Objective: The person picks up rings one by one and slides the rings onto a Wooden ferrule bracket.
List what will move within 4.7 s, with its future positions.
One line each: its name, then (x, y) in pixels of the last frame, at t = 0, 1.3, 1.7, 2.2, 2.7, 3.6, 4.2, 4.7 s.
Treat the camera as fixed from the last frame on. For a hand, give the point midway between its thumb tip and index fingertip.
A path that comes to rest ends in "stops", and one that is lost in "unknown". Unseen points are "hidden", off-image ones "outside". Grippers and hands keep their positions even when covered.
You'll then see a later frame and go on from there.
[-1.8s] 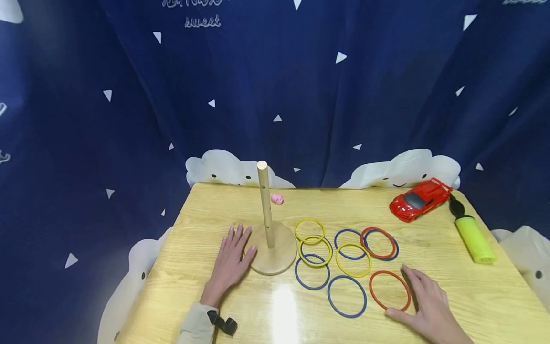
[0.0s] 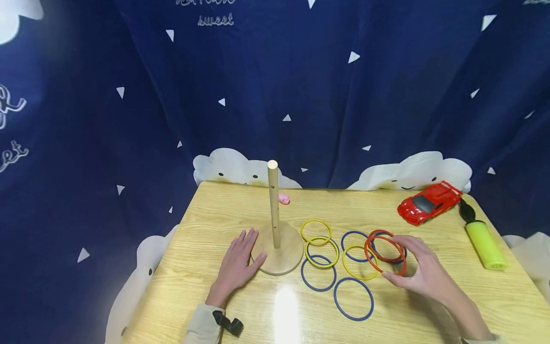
red plastic ring: (385, 256) (320, 165) (297, 160) (284, 177) (280, 201) (283, 239) stops
right hand: (388, 257) (326, 167) (303, 162) (289, 179) (285, 202) (284, 238) (294, 235) (335, 234)

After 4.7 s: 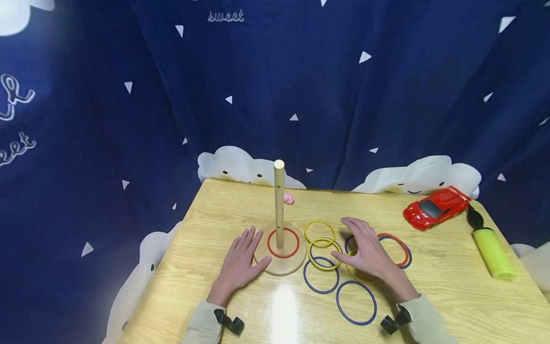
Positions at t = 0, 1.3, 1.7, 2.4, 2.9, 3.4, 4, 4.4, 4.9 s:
red plastic ring: (392, 250) (391, 251) (392, 252) (394, 249) (393, 239) (377, 222) (345, 190) (314, 175) (286, 174)
right hand: (339, 236) (395, 254) (396, 254) (398, 252) (396, 242) (380, 226) (350, 194) (320, 182) (294, 179)

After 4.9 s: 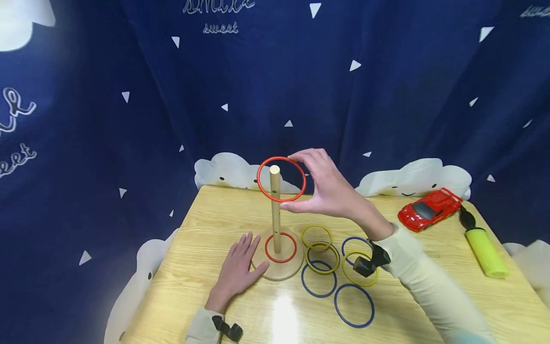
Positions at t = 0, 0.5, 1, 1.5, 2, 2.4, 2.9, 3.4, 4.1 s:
red plastic ring: (281, 179) (278, 201) (280, 218) (280, 231) (278, 240) stops
right hand: (289, 184) (283, 203) (285, 220) (284, 232) (283, 239) (296, 230) (330, 231) (366, 241) (393, 254)

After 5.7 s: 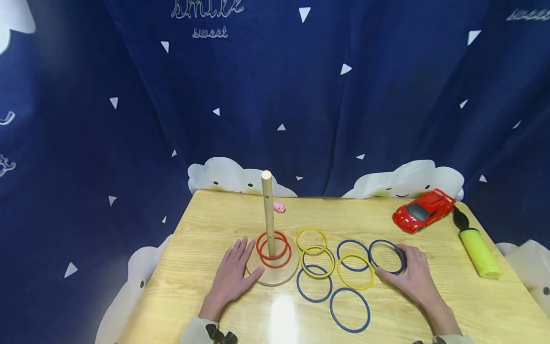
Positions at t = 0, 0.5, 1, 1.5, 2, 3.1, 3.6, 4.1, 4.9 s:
blue plastic ring: (387, 257) (381, 246) (373, 229) (347, 205) (325, 189) (279, 190) (280, 213) (283, 233) (281, 257)
right hand: (389, 258) (384, 247) (375, 230) (352, 207) (330, 193) (283, 193) (284, 215) (285, 234) (292, 253)

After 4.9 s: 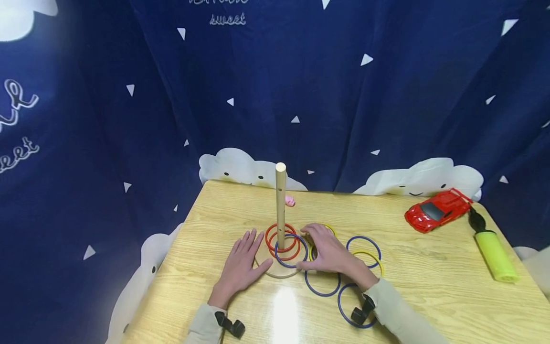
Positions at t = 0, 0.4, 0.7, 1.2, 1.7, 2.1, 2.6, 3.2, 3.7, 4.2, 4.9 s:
yellow plastic ring: (364, 269) (364, 269) (364, 269) (364, 269) (366, 268) (366, 266) (365, 267) (367, 268) (366, 268) (363, 258) (350, 229)
right hand: (301, 247) (325, 250) (344, 253) (367, 262) (371, 268) (372, 268) (371, 269) (373, 271) (372, 270) (369, 261) (358, 230)

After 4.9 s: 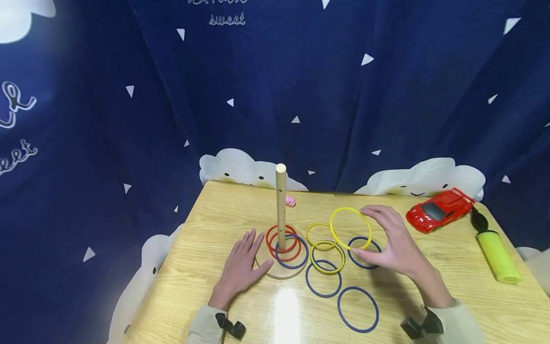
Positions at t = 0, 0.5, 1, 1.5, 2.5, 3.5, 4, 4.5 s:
yellow plastic ring: (351, 229) (334, 205) (308, 172) (288, 193) (289, 235) (286, 241) stops
right hand: (359, 231) (342, 207) (316, 175) (296, 194) (296, 232) (341, 235) (362, 245) (371, 252)

